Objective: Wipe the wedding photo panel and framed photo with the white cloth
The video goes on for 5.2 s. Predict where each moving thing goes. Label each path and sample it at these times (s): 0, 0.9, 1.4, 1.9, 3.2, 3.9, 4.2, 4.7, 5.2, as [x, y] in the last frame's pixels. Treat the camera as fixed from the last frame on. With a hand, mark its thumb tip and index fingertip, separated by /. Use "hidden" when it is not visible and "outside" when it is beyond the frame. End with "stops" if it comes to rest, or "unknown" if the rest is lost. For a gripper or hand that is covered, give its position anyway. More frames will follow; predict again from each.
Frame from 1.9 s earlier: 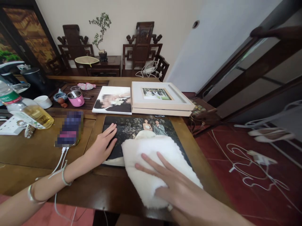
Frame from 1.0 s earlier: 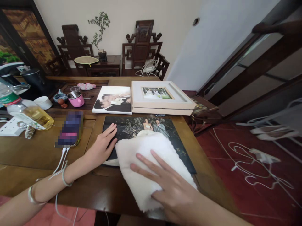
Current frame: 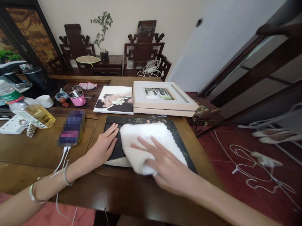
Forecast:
white fluffy cloth: [150, 147] [149, 148] [133, 139] [148, 133] hidden [176, 134] [189, 185] [165, 125] [160, 155]
left hand: [116, 139]/[122, 129] [116, 139]/[122, 129] [110, 129]/[114, 118] [119, 141]/[124, 131] stops
right hand: [159, 169]/[142, 169] [161, 170]/[139, 168] [133, 161]/[119, 157] [161, 151]/[147, 153] unknown

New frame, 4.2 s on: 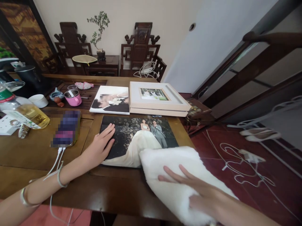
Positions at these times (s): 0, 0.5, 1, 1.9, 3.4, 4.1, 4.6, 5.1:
white fluffy cloth: [182, 182] [160, 125] [155, 154] [147, 155] [133, 169] [120, 121] [164, 123] [173, 160]
left hand: [114, 139]/[119, 130] [114, 140]/[119, 129] [114, 140]/[119, 129] [114, 139]/[119, 129] [106, 129]/[111, 119] [113, 138]/[120, 131] stops
right hand: [202, 212]/[181, 208] [166, 144]/[152, 143] [175, 179]/[154, 180] [161, 180]/[140, 180] [132, 194]/[118, 191] [122, 127]/[117, 129] [174, 140]/[162, 140] [194, 197]/[173, 195]

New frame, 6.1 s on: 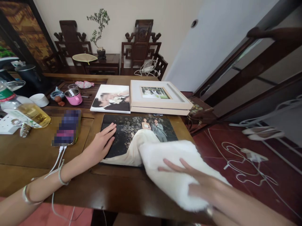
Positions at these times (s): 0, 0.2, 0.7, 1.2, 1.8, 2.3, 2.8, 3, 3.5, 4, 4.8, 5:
white fluffy cloth: [179, 171] [166, 131] [174, 165] [161, 124] [161, 170] [152, 125] [148, 149] [147, 124] [150, 176] [143, 126] [141, 126] [119, 118]
right hand: [201, 202]/[181, 199] [180, 151]/[163, 146] [189, 189]/[174, 195] [172, 141]/[157, 141] [183, 198]/[163, 203] [159, 144]/[143, 143] [161, 173]/[143, 175] [153, 140]/[137, 137] [162, 197]/[147, 207] [146, 144]/[129, 138] [144, 133]/[138, 136] [124, 125]/[118, 127]

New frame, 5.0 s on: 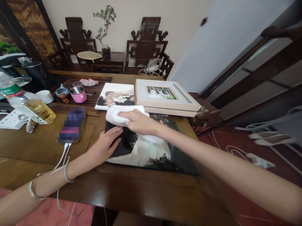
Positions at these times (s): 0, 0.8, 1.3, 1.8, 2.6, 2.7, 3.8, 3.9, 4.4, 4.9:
white fluffy cloth: [125, 117] [182, 179] [175, 123] [189, 184] [186, 166] [187, 178] [167, 162] [171, 140] [174, 179] [179, 131]
right hand: [131, 124]/[124, 126] [197, 206]/[184, 211] [183, 142]/[169, 140] [217, 222]/[194, 218] [206, 198]/[185, 195] [211, 211]/[190, 207] [190, 189]/[176, 197] [187, 163]/[171, 163] [191, 214]/outside [188, 153]/[174, 150]

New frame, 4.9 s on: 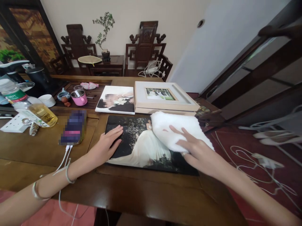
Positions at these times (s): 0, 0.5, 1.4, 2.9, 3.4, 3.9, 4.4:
white fluffy cloth: [178, 132] [174, 156] [158, 141] [163, 169] [131, 121] [174, 124] [176, 179]
right hand: [187, 153]/[174, 151] [196, 182]/[174, 180] [168, 163]/[150, 159] [185, 201]/[161, 200] [131, 131]/[120, 130] [180, 143]/[170, 141] [192, 210]/[196, 225]

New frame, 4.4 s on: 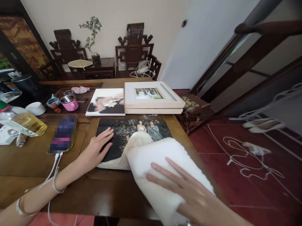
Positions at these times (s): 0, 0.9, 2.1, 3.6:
white fluffy cloth: [166, 177] [158, 163] [146, 126] [166, 135]
right hand: [181, 208]/[185, 222] [171, 188]/[166, 196] [145, 139]/[140, 140] [160, 150]/[153, 150]

